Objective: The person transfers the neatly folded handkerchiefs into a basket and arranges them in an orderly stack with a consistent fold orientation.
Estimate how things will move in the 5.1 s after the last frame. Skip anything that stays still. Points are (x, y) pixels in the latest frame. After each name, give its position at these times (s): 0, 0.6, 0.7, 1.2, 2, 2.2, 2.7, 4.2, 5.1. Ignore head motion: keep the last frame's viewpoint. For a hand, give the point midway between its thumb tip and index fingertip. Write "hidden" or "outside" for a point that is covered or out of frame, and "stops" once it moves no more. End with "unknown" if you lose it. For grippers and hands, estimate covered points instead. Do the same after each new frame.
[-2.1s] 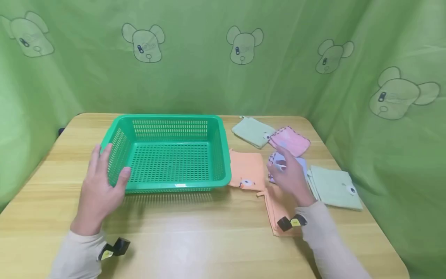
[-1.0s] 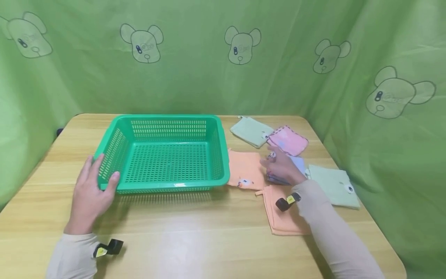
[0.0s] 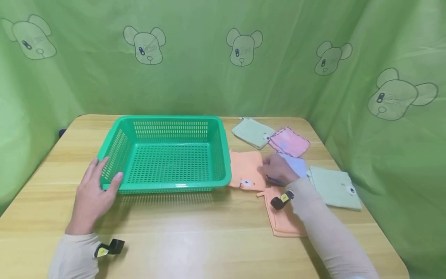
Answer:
folded orange handkerchief with bear face: (247, 170) (248, 166) (248, 166) (248, 165) (250, 160) (250, 158) (252, 156) (252, 145) (252, 138)
right hand: (272, 169) (271, 157) (270, 155) (266, 157) (269, 151) (269, 148) (270, 145) (270, 135) (272, 127)

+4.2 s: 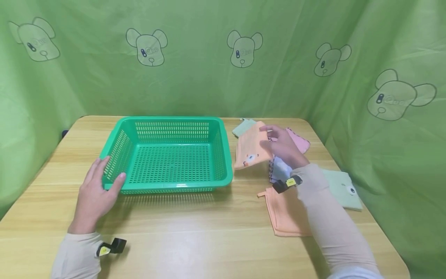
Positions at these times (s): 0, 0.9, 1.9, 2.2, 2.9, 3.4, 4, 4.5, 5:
folded orange handkerchief with bear face: (253, 146) (253, 138) (253, 127) (252, 125) (246, 121) (240, 120) (230, 121) (222, 125) (214, 128)
right hand: (271, 136) (272, 128) (274, 116) (273, 113) (268, 109) (261, 107) (250, 109) (242, 112) (233, 114)

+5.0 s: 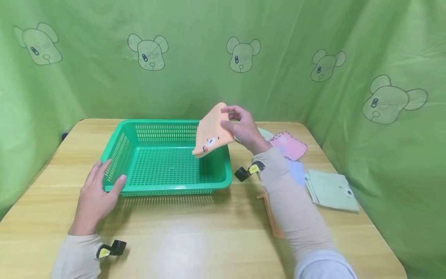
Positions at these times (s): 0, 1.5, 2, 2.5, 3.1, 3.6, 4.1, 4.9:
folded orange handkerchief with bear face: (213, 131) (195, 137) (190, 141) (184, 143) (178, 145) (178, 149) (176, 154) (181, 160)
right hand: (232, 117) (215, 124) (209, 127) (204, 130) (195, 131) (195, 136) (194, 144) (205, 152)

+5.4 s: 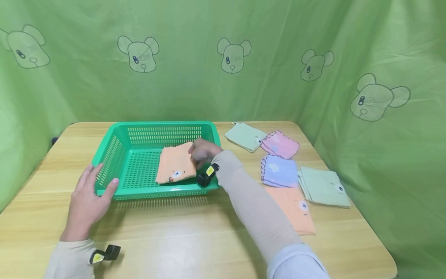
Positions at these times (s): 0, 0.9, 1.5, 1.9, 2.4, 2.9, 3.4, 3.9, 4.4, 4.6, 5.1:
right hand: (202, 156) (203, 152) (202, 152) (201, 153) (204, 145) (208, 138) (217, 131) (234, 126) (251, 128) (260, 130) (274, 140)

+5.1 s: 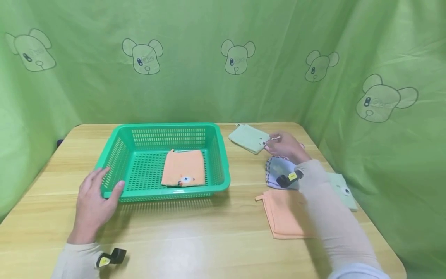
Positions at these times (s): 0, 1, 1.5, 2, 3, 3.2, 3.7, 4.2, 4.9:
folded lavender-blue handkerchief with stitched edge: (283, 173) (283, 173) (283, 173) (283, 173) (283, 172) (283, 173) (283, 170) (281, 167) (279, 163)
left hand: (129, 173) (129, 174) (130, 174) (129, 173) (119, 174) (118, 175) (132, 176) stops
right hand: (278, 141) (297, 151) (304, 158) (308, 166) (303, 173) (303, 173) (302, 163) (299, 160) (298, 153)

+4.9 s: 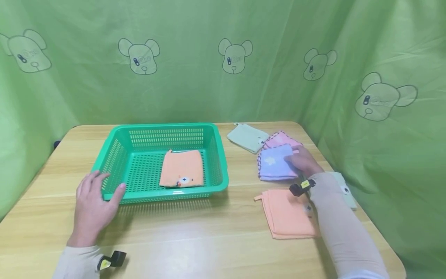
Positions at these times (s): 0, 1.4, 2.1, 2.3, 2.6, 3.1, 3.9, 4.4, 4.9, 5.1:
folded lavender-blue handkerchief with stitched edge: (277, 163) (274, 158) (272, 153) (270, 152) (269, 151) (266, 149) (261, 145) (257, 142) (253, 139) (252, 138)
right hand: (297, 152) (294, 144) (291, 141) (290, 140) (289, 139) (286, 136) (279, 131) (276, 128) (272, 125) (271, 124)

